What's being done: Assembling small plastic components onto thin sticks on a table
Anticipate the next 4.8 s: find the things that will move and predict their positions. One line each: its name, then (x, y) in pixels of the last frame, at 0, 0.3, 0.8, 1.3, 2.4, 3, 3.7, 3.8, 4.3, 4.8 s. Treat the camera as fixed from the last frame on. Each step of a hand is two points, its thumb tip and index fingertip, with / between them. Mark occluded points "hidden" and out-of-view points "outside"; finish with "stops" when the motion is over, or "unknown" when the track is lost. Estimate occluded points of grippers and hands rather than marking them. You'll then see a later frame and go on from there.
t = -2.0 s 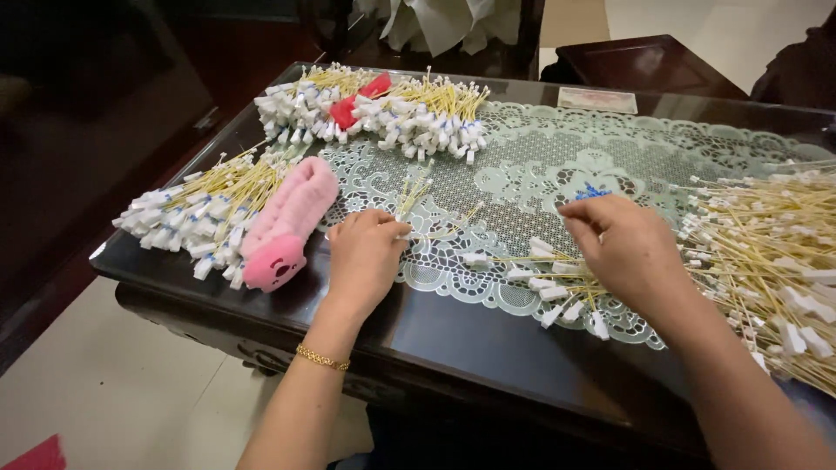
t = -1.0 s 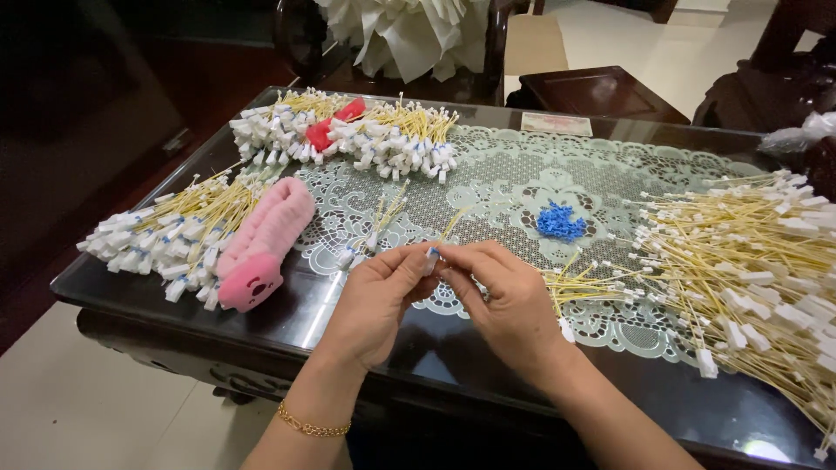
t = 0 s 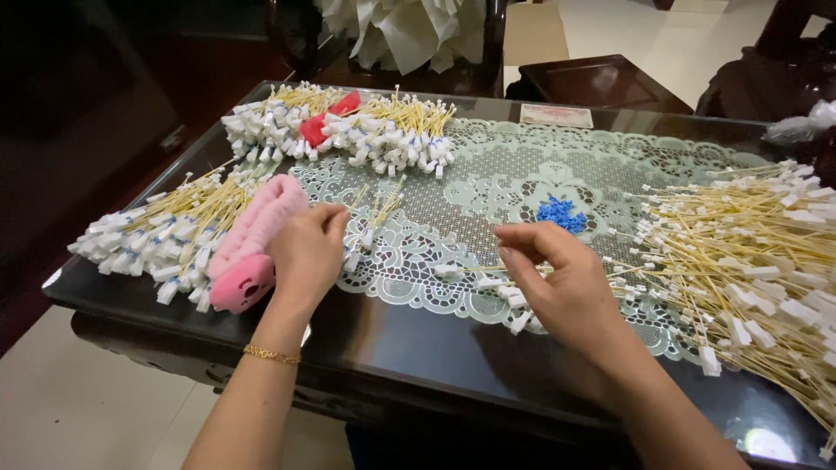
yellow wire stick with white connector: (353, 206) (377, 210) (383, 215) (378, 223) stops
small blue plastic clip: hidden hidden hidden hidden hidden (548, 208) (543, 209) (543, 211) (570, 189) (569, 188)
left hand: (350, 216)/(349, 213) (375, 233)/(365, 224) (366, 238)/(368, 234) (382, 250)/(387, 215) (529, 224)/(542, 207) (541, 210)/(547, 202) (541, 209)/(541, 208) (541, 210)/(542, 211) (548, 244)/(547, 234) (474, 293)/(481, 279)
right hand: (504, 251)/(492, 235) (566, 242)/(555, 222) (633, 201)/(622, 197) (581, 210)/(577, 209) (585, 218)/(585, 216) (550, 212)/(544, 199) (546, 212)/(543, 201) (545, 212)/(542, 202) (575, 194)/(574, 189) (581, 181)/(586, 174)

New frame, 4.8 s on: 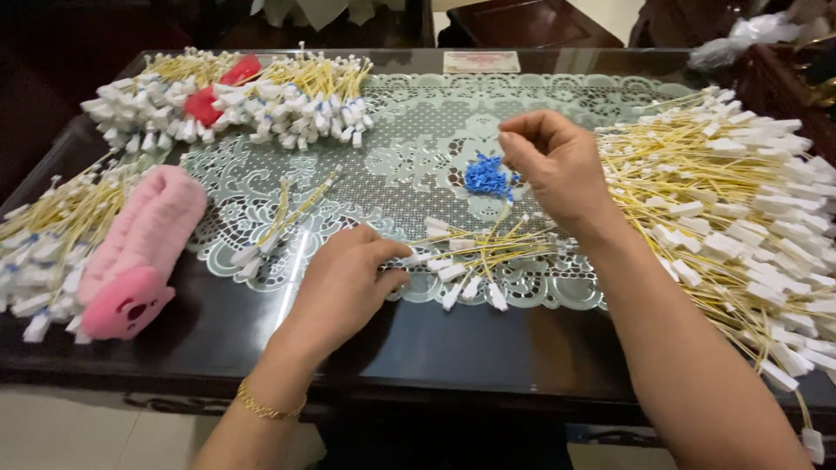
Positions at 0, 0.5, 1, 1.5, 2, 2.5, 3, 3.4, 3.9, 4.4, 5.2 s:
yellow wire stick with white connector: (457, 255) (443, 238) (459, 166) (450, 157) (446, 164) (476, 140) (466, 154) (476, 149) (479, 148) (316, 155) (305, 201)
small blue plastic clip: (484, 147) (483, 145) (483, 144) (464, 158) (466, 163) (456, 167) (450, 167) (445, 166) (439, 168) hidden hidden
left hand: (400, 276)/(406, 259) (407, 248)/(408, 233) (432, 193)/(433, 165) (438, 173)/(433, 151) (431, 176)/(432, 160) (448, 184)/(447, 166) (440, 181)/(439, 165) (430, 181)/(433, 165) (431, 183)/(433, 168) (300, 188)/(303, 169) (373, 253)/(379, 241)
right hand: (497, 137)/(501, 128) (500, 142)/(496, 138) (497, 140)/(489, 131) (471, 163)/(467, 153) (471, 164)/(467, 157) (464, 164)/(464, 160) (460, 167)/(452, 165) (456, 170)/(445, 165) (451, 175)/(440, 170) (454, 196)/(449, 184) (464, 199)/(456, 190)

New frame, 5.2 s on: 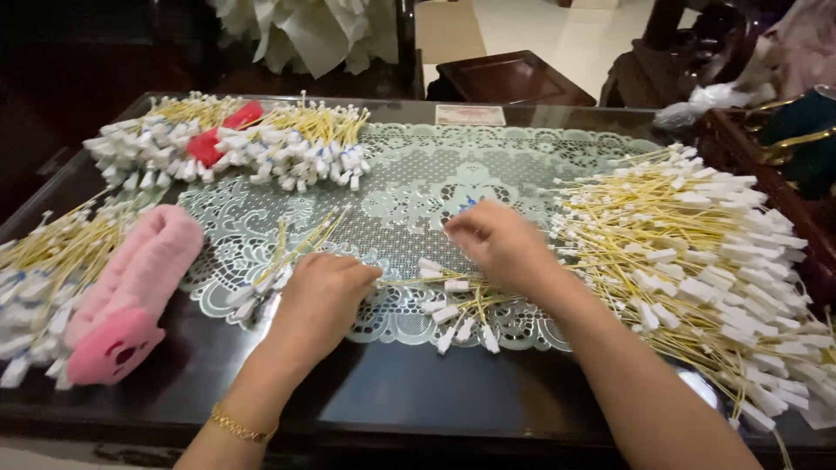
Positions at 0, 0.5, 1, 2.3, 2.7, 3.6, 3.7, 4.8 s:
yellow wire stick with white connector: (415, 281) (440, 188) (457, 189) (453, 188) (459, 186) (410, 182) (342, 211) (312, 241)
yellow wire stick with white connector: (481, 307) (481, 307) (481, 307) (481, 307) (481, 307) (481, 307) (481, 307) (485, 227)
small blue plastic clip: hidden (504, 223) (477, 209) (442, 221) (437, 218) (369, 215) (312, 231) hidden
left hand: (370, 293)/(376, 282) (382, 235)/(395, 218) (430, 238)/(427, 214) (443, 237)/(442, 216) (434, 237)/(439, 217) (360, 227)/(371, 211) (303, 244)/(313, 226) (431, 231)/(453, 227)
right hand: (457, 242)/(450, 234) (507, 222)/(503, 217) (480, 218)/(476, 216) (447, 227)/(441, 221) (445, 230)/(437, 222) (466, 224)/(458, 216) (473, 239)/(465, 234) (486, 234)/(485, 227)

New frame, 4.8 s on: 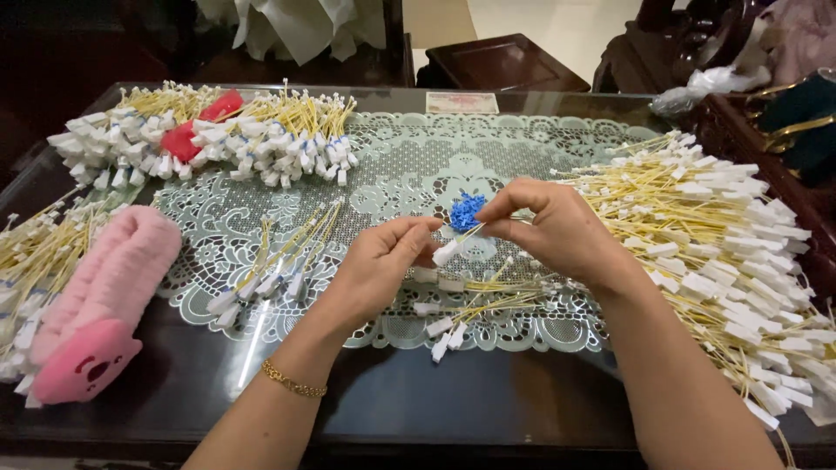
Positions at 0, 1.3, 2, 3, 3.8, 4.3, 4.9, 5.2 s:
yellow wire stick with white connector: (481, 227) (452, 192) (456, 197) (461, 207) (455, 189) stops
left hand: (423, 231)/(446, 226) (416, 229)/(416, 214) (418, 232)/(421, 217) (422, 232)/(427, 223) (433, 241)/(440, 226) (437, 238)/(437, 221) stops
right hand: (481, 233)/(480, 226) (497, 236)/(501, 237) (486, 239)/(489, 237) (497, 231)/(496, 238) (446, 232)/(446, 221) (439, 232)/(442, 214) stops

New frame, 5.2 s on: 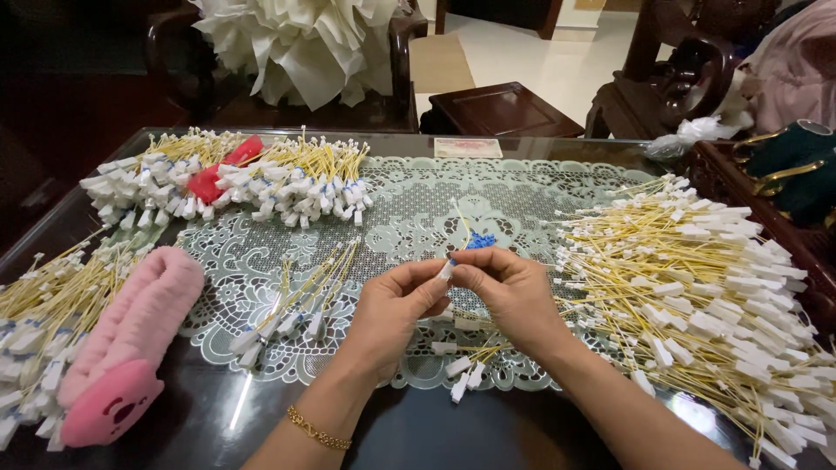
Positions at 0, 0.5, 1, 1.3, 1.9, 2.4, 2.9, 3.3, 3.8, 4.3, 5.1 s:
yellow wire stick with white connector: (468, 235) (464, 243) (459, 251) (467, 243) (466, 248) (462, 247) (468, 246) (472, 239) (454, 248) (321, 262) (301, 275)
left hand: (449, 278)/(448, 261) (439, 277)/(442, 261) (434, 275)/(443, 253) (435, 276)/(447, 255) (438, 274)/(446, 253) (442, 278)/(448, 260) (443, 280)/(451, 261) (440, 277)/(450, 264) (437, 279)/(444, 265) (294, 288)/(295, 267) (472, 268)/(481, 245)
right hand: (453, 268)/(452, 256) (455, 268)/(445, 256) (451, 272)/(448, 256) (455, 269)/(451, 256) (452, 267)/(448, 257) (453, 268)/(450, 257) (457, 269)/(452, 251) (454, 271)/(444, 256) (449, 274)/(435, 258) (540, 231)/(530, 219) (494, 257)/(496, 256)

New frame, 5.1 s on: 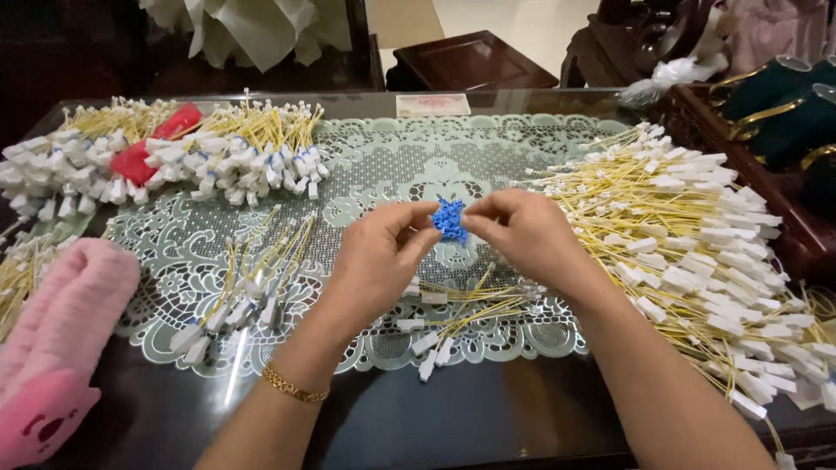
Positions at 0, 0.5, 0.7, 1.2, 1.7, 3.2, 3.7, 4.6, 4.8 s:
yellow wire stick with white connector: (451, 290) (451, 290) (451, 290) (445, 288) (441, 286) (395, 179) (395, 179) (405, 175) (437, 179)
yellow wire stick with white connector: (449, 299) (449, 299) (449, 299) (449, 299) (449, 299) (359, 428) (377, 343) stops
left hand: (437, 240)/(445, 214) (421, 234)/(432, 217) (405, 229)/(417, 219) (402, 279)/(411, 263) (402, 283)/(411, 276) (316, 188)/(331, 189) (322, 194)/(336, 194) (349, 214)/(359, 205) (373, 228)/(382, 216)
right hand: (462, 225)/(465, 224) (444, 216)/(447, 232) (458, 208)/(458, 221) (451, 246)/(443, 241) (449, 242)/(440, 236) (345, 374)/(330, 383) (442, 285)/(438, 289) (429, 233)/(433, 230) (427, 226)/(424, 212)

